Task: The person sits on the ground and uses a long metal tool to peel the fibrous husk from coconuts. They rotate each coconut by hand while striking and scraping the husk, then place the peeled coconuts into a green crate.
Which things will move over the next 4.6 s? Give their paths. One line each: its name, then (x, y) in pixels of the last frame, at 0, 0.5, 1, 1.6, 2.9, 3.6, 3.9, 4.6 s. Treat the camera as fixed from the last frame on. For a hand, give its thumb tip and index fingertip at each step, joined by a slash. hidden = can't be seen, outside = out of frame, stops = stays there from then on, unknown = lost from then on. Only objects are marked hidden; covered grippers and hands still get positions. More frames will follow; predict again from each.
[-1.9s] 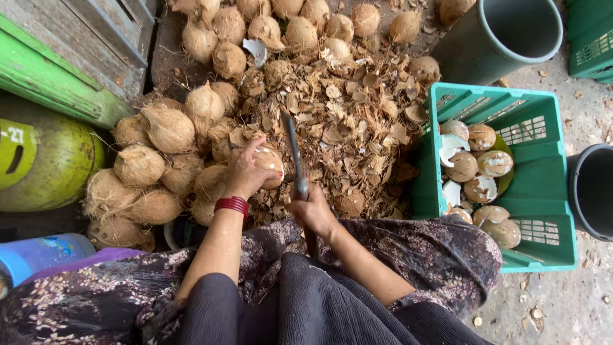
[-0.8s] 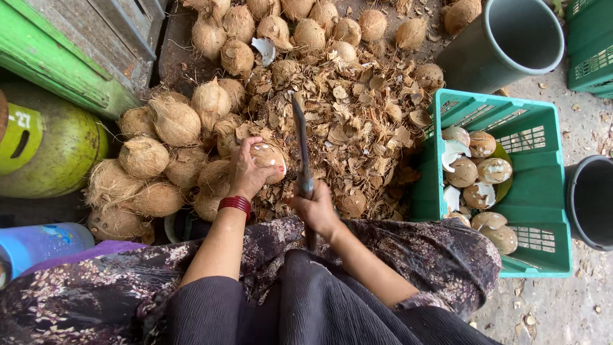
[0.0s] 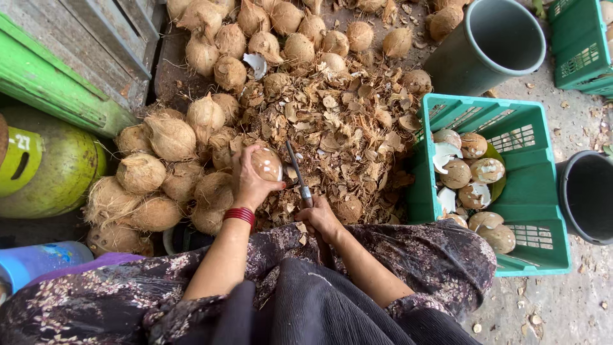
long metal blade with wooden handle: (305, 191) (295, 185) (298, 190) (298, 185) (307, 172) (298, 196) (304, 187) (295, 191)
left hand: (285, 187)/(259, 147) (282, 192)/(262, 141) (280, 186)/(264, 143) (283, 185)/(261, 144) (285, 183)/(250, 145) (274, 167)/(249, 150) (273, 157)/(257, 145) (278, 162)/(255, 147)
right hand: (297, 215)/(303, 211) (288, 213)/(293, 208) (290, 212)/(294, 210) (287, 211)/(292, 207) (294, 203)/(300, 203) (291, 221)/(299, 216) (292, 212)/(299, 207) (289, 218)/(296, 210)

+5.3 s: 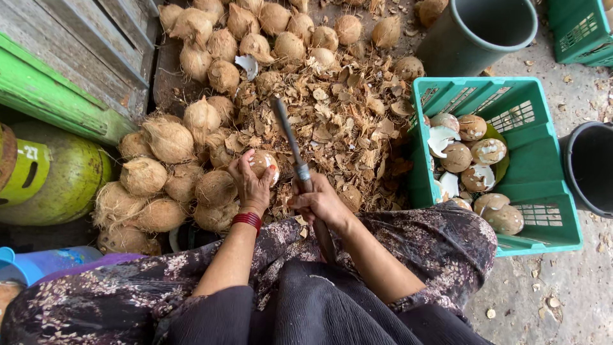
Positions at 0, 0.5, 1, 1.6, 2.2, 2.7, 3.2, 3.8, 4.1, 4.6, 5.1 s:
long metal blade with wooden handle: (302, 171) (299, 186) (299, 176) (301, 161) (303, 160) (305, 183) (296, 176) (293, 184) stops
left hand: (275, 166)/(252, 151) (257, 159)/(247, 149) (263, 144)/(257, 137) (269, 138)/(263, 137) (266, 151)/(255, 143) (263, 161)/(251, 141) (275, 181)/(261, 143) (278, 180)/(257, 146) (278, 181)/(255, 147) (275, 185)/(253, 149) (276, 180)/(250, 147)
right hand: (295, 201)/(303, 196) (292, 211)/(300, 206) (292, 203)/(299, 197) (290, 191)/(296, 189) (289, 193)/(295, 188) (294, 208)/(301, 204) (288, 200)/(296, 195) (286, 210)/(291, 204) (288, 213)/(292, 205) (287, 215)/(292, 208) (287, 210)/(294, 203)

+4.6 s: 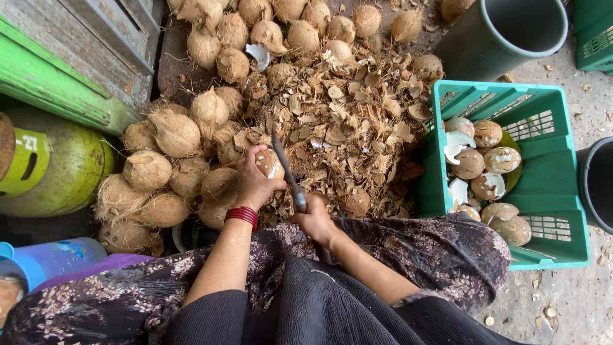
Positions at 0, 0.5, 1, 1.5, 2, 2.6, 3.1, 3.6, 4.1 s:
peeled brown coconut with white patches: (267, 166) (263, 167) (266, 166) (265, 166) (265, 163) (261, 165) (257, 163) (258, 170) (280, 157)
long metal blade with wooden handle: (297, 194) (300, 194) (301, 191) (303, 186) (297, 189) (294, 189) (302, 180) (306, 189) (304, 193)
left hand: (282, 188)/(260, 151) (284, 184)/(258, 149) (282, 188)/(258, 146) (279, 187)/(258, 147) (278, 186)/(257, 146) (279, 185)/(255, 147) (278, 186)/(252, 149) (277, 192)/(248, 152) (278, 163)/(274, 139)
right hand: (293, 221)/(299, 213) (294, 216)/(301, 210) (294, 214)/(301, 210) (292, 211)/(299, 206) (288, 208)/(296, 205) (287, 216)/(289, 210) (291, 209)/(296, 205) (300, 212)/(306, 208) (297, 212)/(300, 206)

